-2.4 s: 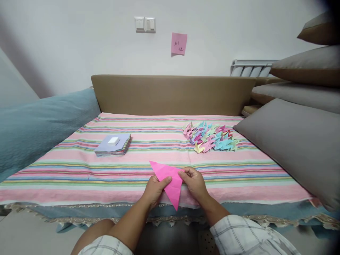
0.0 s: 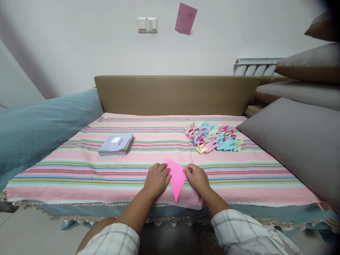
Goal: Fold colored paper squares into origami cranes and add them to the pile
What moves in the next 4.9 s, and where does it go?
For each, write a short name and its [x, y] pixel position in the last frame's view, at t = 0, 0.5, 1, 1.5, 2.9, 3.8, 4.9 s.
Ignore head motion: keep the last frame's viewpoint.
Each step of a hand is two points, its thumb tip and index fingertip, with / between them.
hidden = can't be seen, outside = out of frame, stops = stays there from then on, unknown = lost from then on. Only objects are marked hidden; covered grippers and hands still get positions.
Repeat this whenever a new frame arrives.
bright pink origami paper: [176, 176] [175, 177] [176, 173] [174, 169] [174, 174] stops
left hand: [170, 175]/[171, 170] [171, 191]/[174, 174] [171, 179]/[174, 175] [170, 175]/[169, 178] [170, 177]/[172, 168] [167, 172]/[169, 168] [168, 182]/[170, 168]
right hand: [185, 169]/[186, 173] [185, 171]/[186, 174] [185, 182]/[180, 173] [182, 175]/[183, 177] [180, 174]/[186, 179] [181, 174]/[186, 178] [176, 184]/[170, 180]

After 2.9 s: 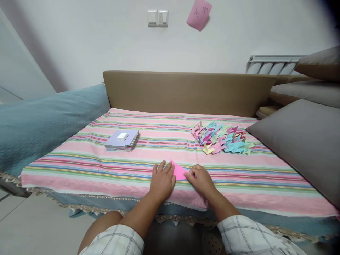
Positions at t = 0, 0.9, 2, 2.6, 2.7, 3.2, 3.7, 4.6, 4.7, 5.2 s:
right hand: [185, 173]/[191, 179] [186, 173]/[191, 178] [180, 183]/[175, 178] [200, 183]/[191, 179] [203, 182]/[195, 180] [181, 188]/[173, 178] [195, 181]/[188, 178] [189, 176]/[187, 170] stops

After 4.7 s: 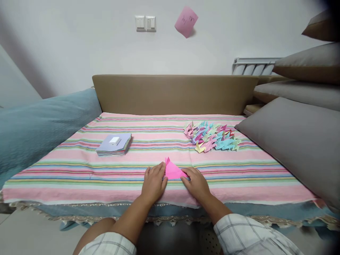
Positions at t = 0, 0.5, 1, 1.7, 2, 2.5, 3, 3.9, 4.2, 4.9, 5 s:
left hand: [165, 177]/[167, 164] [166, 178]/[166, 172] [168, 180]/[171, 180] [167, 178]/[174, 177] [181, 191]/[175, 173] [174, 183]/[170, 167] [161, 174]/[156, 158] [164, 189]/[165, 173] [160, 175]/[158, 175] [158, 171]/[153, 170] [158, 170]/[156, 166]
right hand: [183, 176]/[180, 170] [183, 176]/[181, 170] [186, 173]/[182, 168] [188, 167]/[191, 165] [186, 169]/[188, 167] [183, 172]/[185, 169] [185, 170]/[187, 165] [186, 182]/[180, 173] [186, 173]/[184, 173] [185, 170]/[191, 174] [185, 170]/[191, 174]

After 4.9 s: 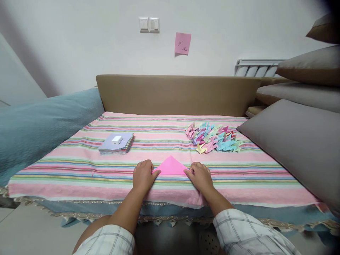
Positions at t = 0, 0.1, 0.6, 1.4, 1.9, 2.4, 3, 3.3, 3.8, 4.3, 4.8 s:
bright pink origami paper: [171, 167] [171, 167] [173, 167] [173, 167] [173, 167] [171, 168] [171, 166] [172, 167] [171, 165] [173, 173] [174, 180]
left hand: [159, 170]/[154, 170] [159, 170]/[157, 165] [167, 178]/[172, 173] [170, 179]/[174, 174] [168, 179]/[173, 174] [154, 178]/[161, 175] [157, 173]/[158, 168] [155, 173]/[157, 173] [160, 175]/[164, 170] [159, 178]/[160, 179] [158, 181]/[161, 180]
right hand: [186, 170]/[192, 174] [186, 170]/[192, 174] [186, 170]/[191, 174] [183, 178]/[180, 175] [200, 176]/[194, 175] [188, 179]/[181, 176] [186, 177]/[183, 172] [188, 175]/[185, 169] [186, 175]/[181, 173] [181, 189]/[178, 182] [190, 181]/[183, 173]

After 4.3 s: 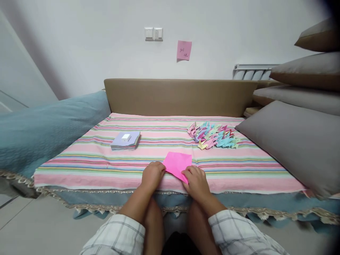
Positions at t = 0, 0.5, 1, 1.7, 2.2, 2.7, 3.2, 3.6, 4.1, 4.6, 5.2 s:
bright pink origami paper: [177, 165] [179, 171] [175, 162] [176, 161] [177, 161] [177, 162] [177, 158] [179, 151] [178, 160] [174, 162] [177, 160]
left hand: [165, 170]/[166, 171] [164, 172]/[166, 172] [164, 167]/[161, 169] [168, 164]/[168, 161] [171, 170]/[174, 169] [164, 170]/[164, 163] [164, 164]/[162, 167] [163, 157]/[159, 161] [170, 158]/[167, 156] [170, 164]/[167, 160] [170, 167]/[169, 169]
right hand: [185, 179]/[182, 173] [193, 173]/[186, 166] unknown

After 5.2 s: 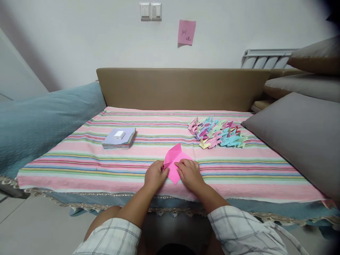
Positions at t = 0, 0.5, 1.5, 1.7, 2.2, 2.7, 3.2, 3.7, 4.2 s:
left hand: [167, 169]/[166, 171] [170, 175]/[174, 167] [170, 177]/[175, 170] [170, 177]/[174, 172] [167, 176]/[170, 167] [167, 176]/[170, 164] [169, 170]/[170, 164] [170, 172]/[172, 168] [168, 174]/[174, 167]
right hand: [178, 169]/[174, 164] [179, 167]/[176, 162] [179, 167]/[177, 164] [178, 167]/[176, 164] [177, 169]/[175, 165] [177, 169]/[176, 167] [177, 170]/[176, 168] [179, 172]/[178, 170] [178, 173]/[178, 172]

